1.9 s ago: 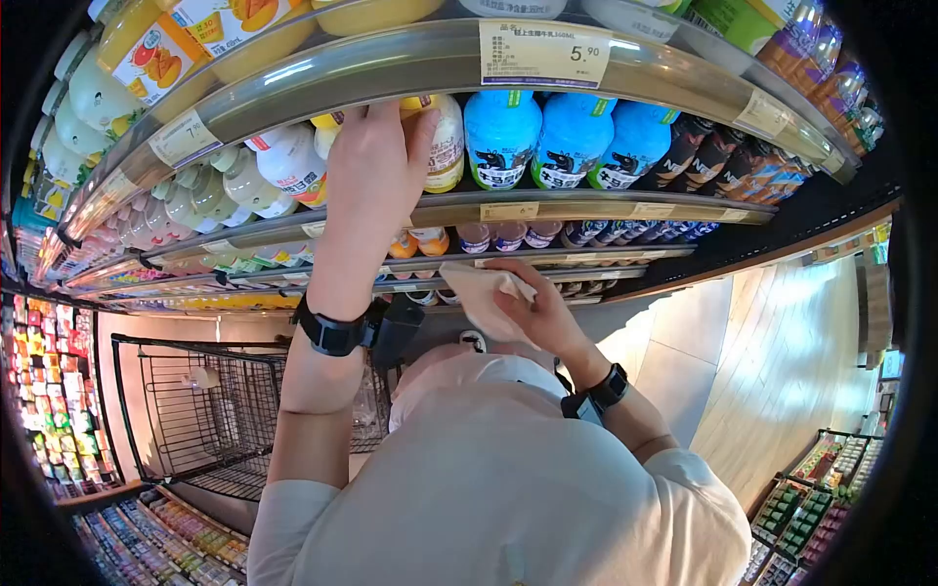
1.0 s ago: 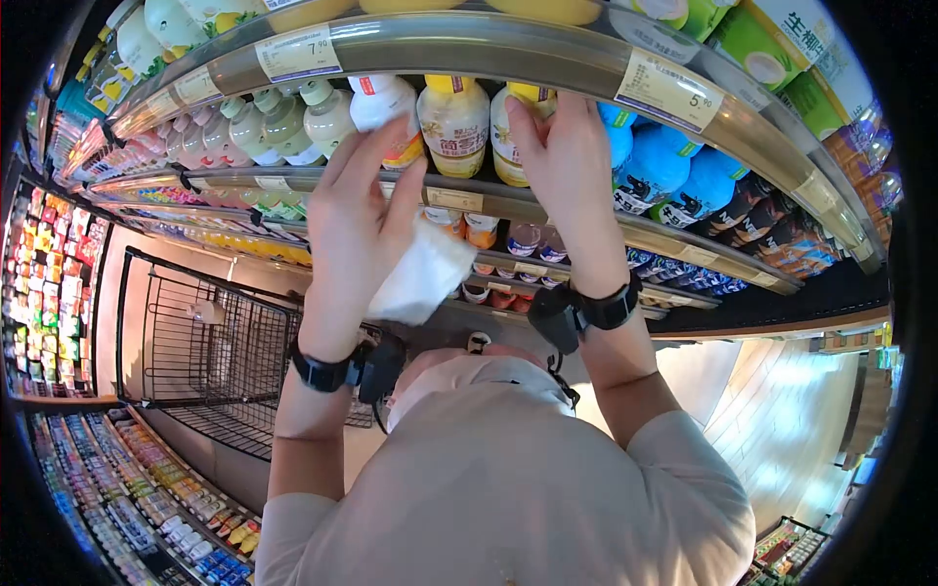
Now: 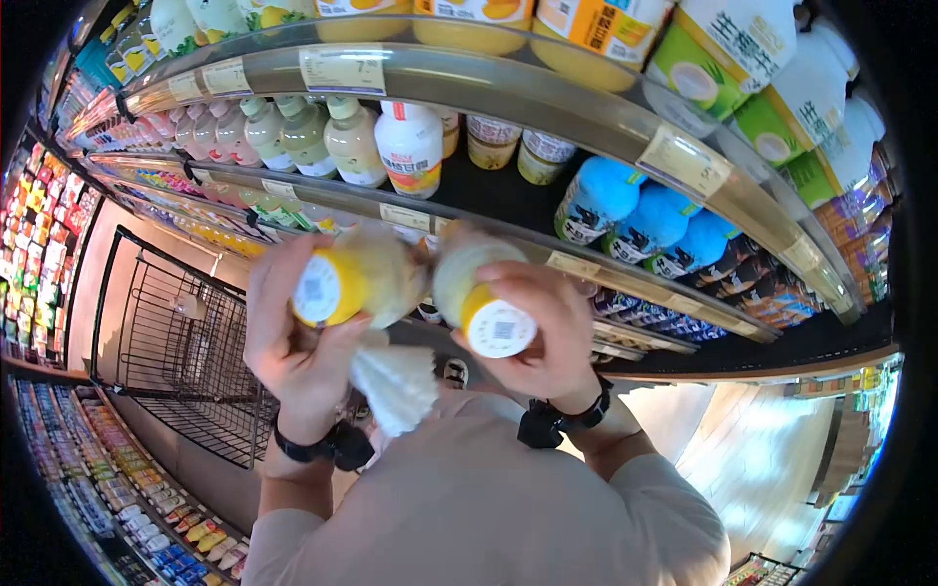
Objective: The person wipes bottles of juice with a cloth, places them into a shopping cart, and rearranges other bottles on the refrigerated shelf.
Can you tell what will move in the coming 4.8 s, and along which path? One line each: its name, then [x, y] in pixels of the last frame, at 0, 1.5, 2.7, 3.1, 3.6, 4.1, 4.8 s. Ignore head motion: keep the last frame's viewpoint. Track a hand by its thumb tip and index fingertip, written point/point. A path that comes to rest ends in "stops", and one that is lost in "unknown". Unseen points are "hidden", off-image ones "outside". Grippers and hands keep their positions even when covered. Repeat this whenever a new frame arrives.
white cloth: [393, 384] [252, 393] [224, 346] [175, 349] [239, 338] [239, 311] [209, 348]
yellow-capped juice bottle: [363, 280] [242, 358] [190, 345] [177, 350] [196, 349] [238, 335] [233, 374]
yellow-capped juice bottle: [481, 287] [255, 336] hidden hidden hidden hidden hidden
left hand: [371, 315]/[312, 242] [239, 363]/[224, 351] [166, 347]/[159, 335] [162, 349]/[158, 337] [171, 358]/[161, 342] [221, 375]/[197, 340] [224, 401]/[205, 380]
right hand: [471, 334]/[488, 282] [256, 337]/[249, 327] [222, 341]/[214, 324] [192, 376]/[172, 356] [222, 358]/[212, 312] [217, 316]/[215, 288] [218, 394]/[186, 382]

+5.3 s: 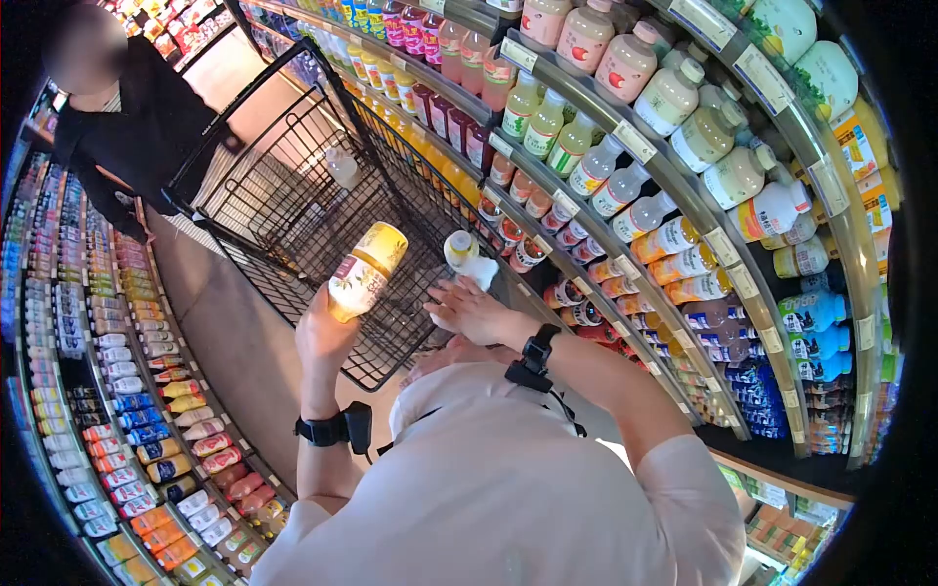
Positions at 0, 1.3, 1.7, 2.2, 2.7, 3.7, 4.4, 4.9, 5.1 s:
white cloth: [478, 270] [478, 270] [478, 270] [478, 270] [478, 270] [478, 270] [466, 295] [506, 273] [547, 220]
yellow-capped juice bottle: [366, 271] [747, 312] [792, 311] [803, 306] [803, 284] stops
yellow-capped juice bottle: [462, 249] [462, 249] [462, 249] [462, 249] [462, 249] [462, 249] [464, 247] [446, 249] [434, 240]
left hand: [353, 314]/[338, 285] [719, 326]/[737, 264] [780, 357]/[794, 281] [782, 318]/[816, 277] [787, 308]/[813, 262] [687, 343]/[710, 310] [457, 262]/[453, 230] [438, 253]/[424, 232] [412, 257]/[399, 240]
right hand: [447, 337]/[431, 304] [742, 335]/[745, 292] [777, 338]/[792, 308] [797, 327]/[831, 310] [753, 355]/[781, 335] [715, 333]/[735, 308] [473, 271]/[495, 249] [515, 275]/[510, 268] [531, 254]/[541, 227]

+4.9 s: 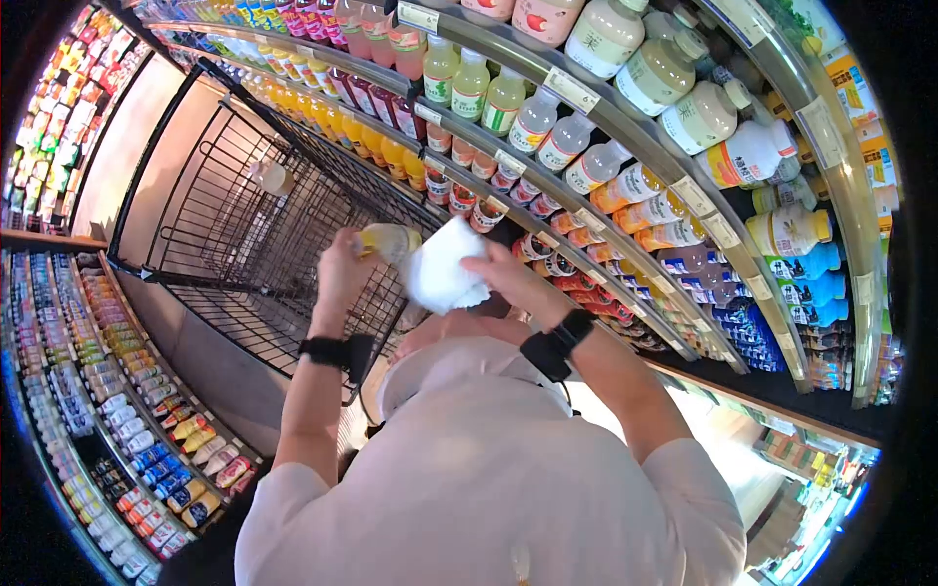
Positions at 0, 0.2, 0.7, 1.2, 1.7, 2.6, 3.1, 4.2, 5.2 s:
white cloth: [447, 267] [472, 213] [426, 232] [431, 218] [415, 276] [448, 249] stops
yellow-capped juice bottle: [387, 243] [367, 242] [397, 262] [386, 247] [325, 228] [698, 258] [768, 214] [756, 199] [771, 193]
left hand: [376, 253]/[357, 234] [346, 270]/[328, 255] [379, 272]/[379, 261] [341, 261]/[350, 259] [283, 244]/[273, 237] [741, 310]/[767, 244] [798, 257]/[821, 224] [801, 204]/[808, 187] [588, 284]/[625, 249]
right hand: [460, 262]/[456, 252] [468, 244]/[474, 211] [415, 250]/[410, 224] [442, 230]/[436, 203] [421, 279]/[413, 244] [686, 269]/[749, 247] [728, 291]/[763, 274] [718, 290]/[748, 265] [763, 150]/[783, 153]

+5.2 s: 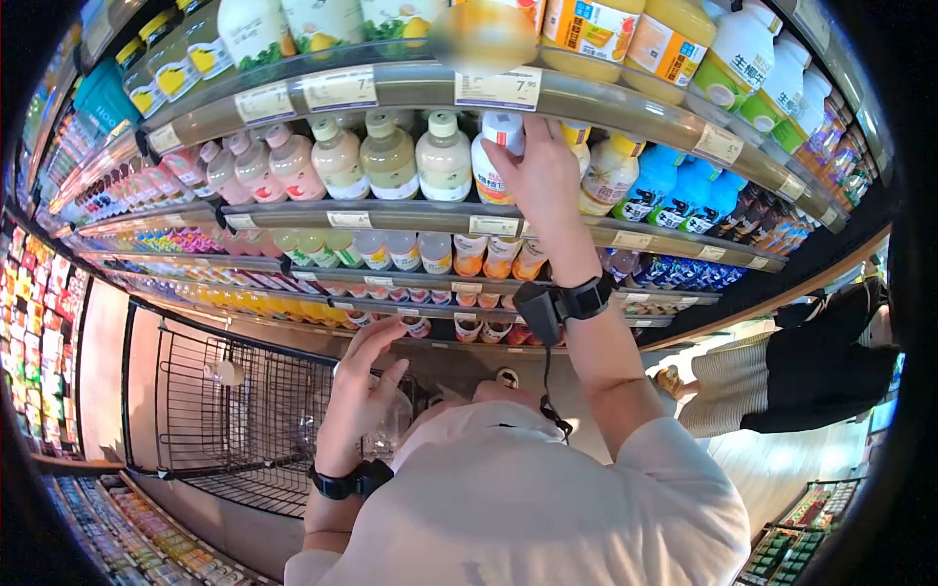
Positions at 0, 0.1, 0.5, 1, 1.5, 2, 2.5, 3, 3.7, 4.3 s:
white cloth: [345, 378] [345, 378] [345, 378] [345, 378] [344, 376] [306, 396] [313, 400] [311, 401] [304, 395] [337, 383]
white juice bottle with orange label: [495, 158] [496, 163] [382, 333] [317, 423] [322, 420] [314, 415] [314, 421] [326, 431] [318, 422] [259, 400]
left hand: [398, 367]/[403, 329] [394, 374]/[400, 338] [362, 392]/[339, 347] [323, 429]/[292, 411] [313, 420]/[292, 415] [306, 410]/[300, 404] [304, 420]/[310, 421] [304, 424]/[317, 422] [319, 435]/[300, 430] [247, 436]/[234, 429]
right hand: [491, 148]/[518, 128] [483, 165]/[509, 133] [379, 358]/[367, 309] [349, 336]/[345, 309] [347, 363]/[350, 358] [323, 415]/[303, 395] [327, 433]/[293, 404] [336, 430]/[307, 426] [325, 417]/[296, 404] [369, 428]/[336, 409]

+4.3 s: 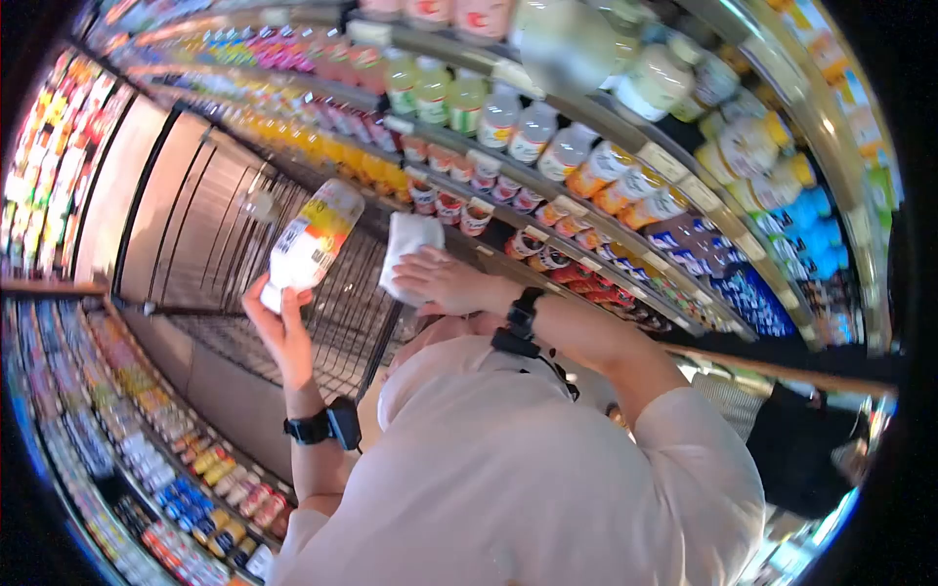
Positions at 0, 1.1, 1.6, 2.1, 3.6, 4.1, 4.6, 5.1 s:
white cloth: [412, 252] [655, 252] hidden hidden [411, 267] [458, 213] [534, 194] [487, 222]
white juice bottle with orange label: [312, 245] [689, 170] [733, 134] [731, 123] [710, 110] stops
left hand: [285, 288]/[268, 274] [698, 132]/[682, 110] [746, 144]/[756, 104] [745, 133]/[751, 97] [402, 269]/[406, 270] [442, 225]/[432, 189] [529, 262]/[527, 213] [433, 213]/[443, 183]
right hand: [424, 315]/[396, 281] [687, 265]/[717, 212] [687, 223]/[724, 174] [662, 226]/[694, 174] [500, 273]/[499, 232] [492, 242]/[474, 213] [545, 221]/[525, 200] [544, 232]/[534, 210]

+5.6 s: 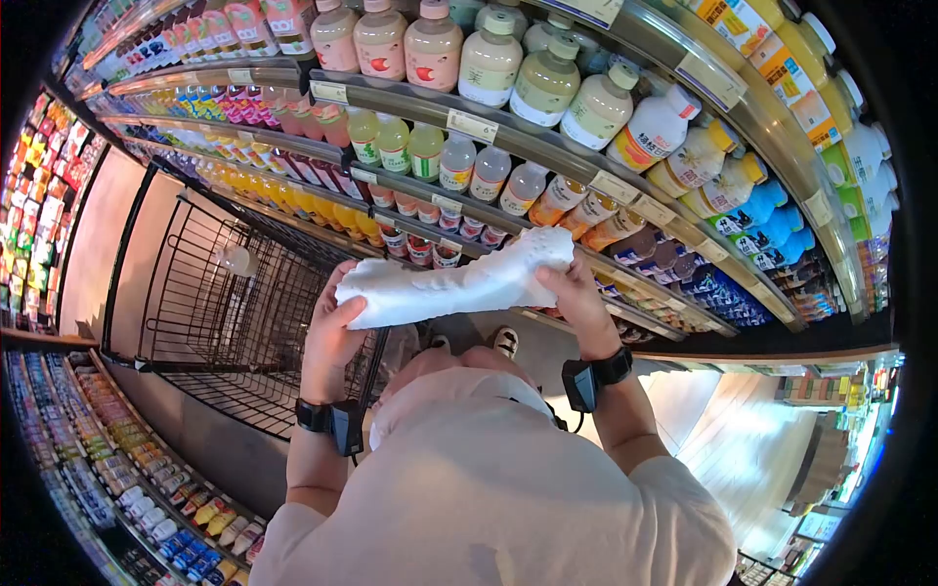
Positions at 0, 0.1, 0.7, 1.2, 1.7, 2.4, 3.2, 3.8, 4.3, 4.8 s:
white cloth: [451, 286] [452, 290] [434, 288] [405, 271] [448, 297] [489, 296] [466, 285] [396, 256] [336, 260] [286, 315]
black wire shopping cart: [242, 308] [242, 308] [242, 308] [242, 308] [250, 311] [249, 303] [232, 269] [218, 250] stops
left hand: [357, 301]/[363, 260] [364, 302]/[350, 248] [373, 297]/[338, 245] [424, 319]/[389, 252] [380, 325]/[351, 295] [382, 329]/[364, 310] [302, 286]/[295, 274] [290, 284]/[282, 265] [318, 254]/[314, 240] [271, 304]/[254, 294]
right hand: [535, 263]/[530, 242] [529, 262]/[525, 245] [499, 258]/[504, 275] [434, 277]/[428, 299] [465, 279]/[452, 276] [502, 277]/[495, 272] [478, 265]/[472, 265] [404, 257]/[408, 236] [479, 161]/[486, 124] [554, 68]/[578, 52]

